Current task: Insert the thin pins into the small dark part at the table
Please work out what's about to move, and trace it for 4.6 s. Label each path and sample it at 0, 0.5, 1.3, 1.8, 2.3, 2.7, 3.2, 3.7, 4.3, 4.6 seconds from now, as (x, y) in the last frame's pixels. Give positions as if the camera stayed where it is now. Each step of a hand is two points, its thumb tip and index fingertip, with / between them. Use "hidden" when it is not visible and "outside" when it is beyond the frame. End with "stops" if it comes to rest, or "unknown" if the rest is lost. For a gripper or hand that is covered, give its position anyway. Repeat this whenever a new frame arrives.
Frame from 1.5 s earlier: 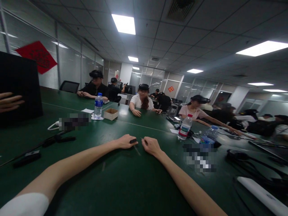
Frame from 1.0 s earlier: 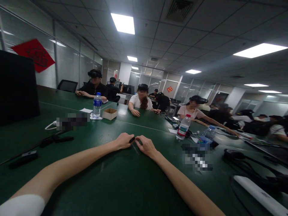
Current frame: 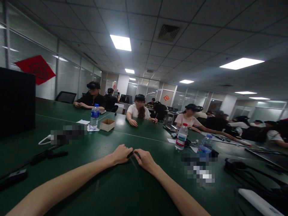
small dark plastic part: (130, 154) (130, 154) (130, 154) (129, 152) (128, 150) (128, 149) (128, 150) (128, 149) (129, 152) (129, 152)
thin metal pin tool with dark handle: (136, 154) (135, 154) (134, 154) (134, 152) (133, 150) (133, 149) (134, 149) (133, 149) (133, 153) (133, 156)
left hand: (132, 155)/(131, 152) (131, 155)/(131, 153) (132, 155)/(131, 153) (132, 153)/(129, 152) (132, 150)/(130, 150) (132, 148)/(131, 148) (132, 149)/(130, 149) (131, 149)/(129, 149) (133, 153)/(130, 153) (133, 154)/(130, 153)
right hand: (135, 155)/(134, 152) (135, 155)/(135, 153) (136, 155)/(135, 154) (136, 154)/(136, 153) (136, 152)/(135, 150) (136, 151)/(134, 148) (137, 153)/(136, 151) (136, 152)/(134, 150) (135, 153)/(139, 157) (133, 157)/(138, 161)

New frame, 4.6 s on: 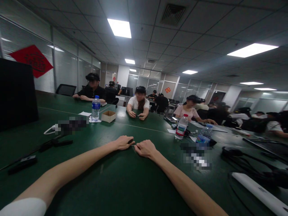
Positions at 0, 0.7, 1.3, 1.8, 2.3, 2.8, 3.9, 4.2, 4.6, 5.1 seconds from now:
thin metal pin tool with dark handle: (135, 145) (140, 139) (137, 142) (136, 142) (136, 144) (134, 144) (138, 138) (137, 141) stops
left hand: (135, 143)/(132, 143) (132, 142)/(132, 136) (134, 144)/(134, 139) (134, 145)/(134, 141) (133, 145)/(134, 140) (133, 146)/(133, 142) stops
right hand: (134, 145)/(139, 149) (139, 138)/(142, 144) (134, 144)/(137, 140) (136, 145)/(136, 140) (135, 146)/(134, 142) (136, 146)/(133, 141) (140, 139)/(140, 141) (138, 140)/(140, 145) stops

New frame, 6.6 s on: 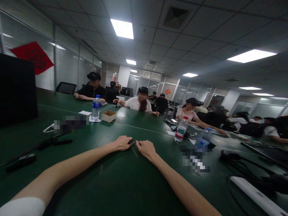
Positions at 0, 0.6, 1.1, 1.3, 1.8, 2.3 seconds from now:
thin metal pin tool with dark handle: (136, 142) (135, 143) (135, 144) (133, 144) (146, 140) (147, 141)
left hand: (134, 143)/(130, 143) (134, 143)/(131, 142) (132, 144)/(131, 144) (131, 144)/(130, 144) (133, 143)/(130, 143) (135, 144)/(137, 141)
right hand: (137, 141)/(140, 146) (136, 143)/(140, 147) (135, 145)/(139, 149) (134, 144)/(138, 149) (145, 138)/(147, 144) (146, 138)/(148, 146)

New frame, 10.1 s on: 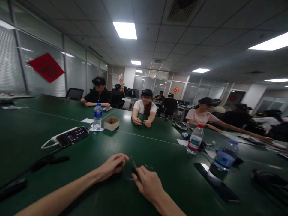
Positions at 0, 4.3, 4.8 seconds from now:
thin metal pin tool with dark handle: (135, 169) outside outside
right hand: (135, 177)/(136, 174) outside outside

